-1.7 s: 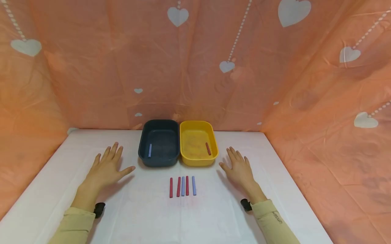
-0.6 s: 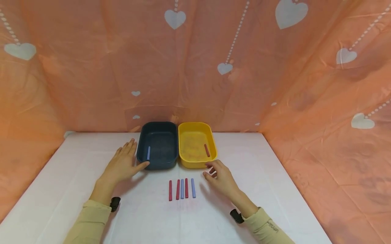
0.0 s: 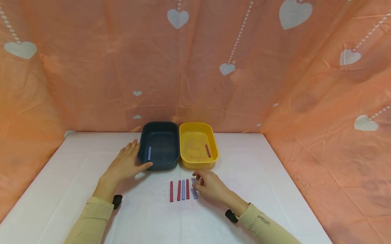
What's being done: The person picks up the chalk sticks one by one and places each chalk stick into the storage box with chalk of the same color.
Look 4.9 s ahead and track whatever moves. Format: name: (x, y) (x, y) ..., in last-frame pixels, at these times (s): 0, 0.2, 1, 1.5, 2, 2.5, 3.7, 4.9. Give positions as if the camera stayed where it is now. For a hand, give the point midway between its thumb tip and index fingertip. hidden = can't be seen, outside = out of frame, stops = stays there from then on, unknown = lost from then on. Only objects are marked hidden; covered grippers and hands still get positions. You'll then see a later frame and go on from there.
blue chalk stick: (194, 189) (194, 189) (194, 189) (194, 189) (194, 190) (193, 178) (162, 148) (153, 152)
right hand: (191, 182) (190, 184) (189, 186) (190, 185) (189, 185) (188, 174) (159, 143) (150, 149)

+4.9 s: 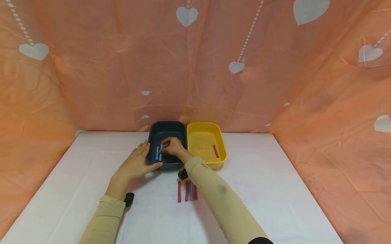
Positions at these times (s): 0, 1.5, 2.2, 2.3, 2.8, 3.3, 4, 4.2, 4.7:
right hand: (158, 148) (157, 144) (170, 147) (173, 149) (187, 164) (191, 178) (193, 185) stops

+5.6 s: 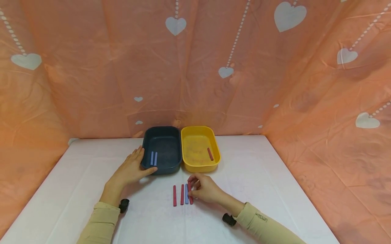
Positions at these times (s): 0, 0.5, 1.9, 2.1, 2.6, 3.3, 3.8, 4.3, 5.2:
red chalk stick: (190, 193) (189, 194) (192, 165) (192, 159) (191, 152) (188, 151) (188, 153) stops
right hand: (186, 189) (185, 189) (189, 159) (189, 154) (188, 148) (186, 147) (186, 149) stops

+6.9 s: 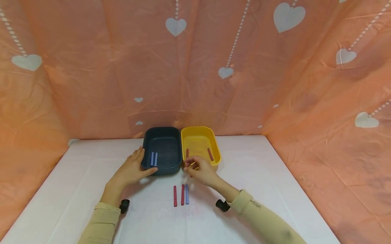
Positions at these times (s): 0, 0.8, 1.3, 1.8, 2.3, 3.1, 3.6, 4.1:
blue chalk stick: (187, 195) (187, 195) (188, 194) (188, 194) (187, 193) (186, 190) (179, 180) (174, 169)
right hand: (182, 167) (182, 190) (183, 192) (183, 192) (182, 191) (180, 185) (176, 174) (170, 164)

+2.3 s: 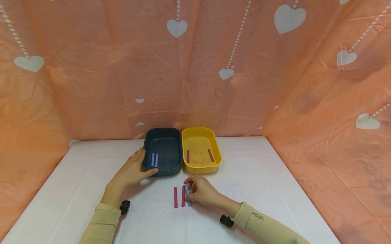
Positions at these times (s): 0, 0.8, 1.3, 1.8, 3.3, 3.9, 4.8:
blue chalk stick: (188, 195) (186, 191) (180, 180) (174, 170) (159, 157) (159, 159) (159, 160)
right hand: (182, 192) (181, 186) (176, 175) (171, 165) (156, 152) stops

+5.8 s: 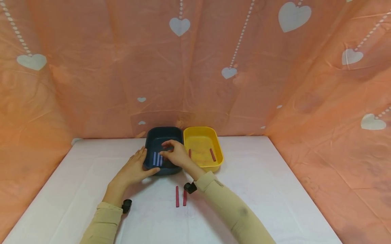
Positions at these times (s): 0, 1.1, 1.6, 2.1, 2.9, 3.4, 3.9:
right hand: (158, 149) (174, 168) (180, 182) (181, 190) (181, 194) (179, 191) (177, 191)

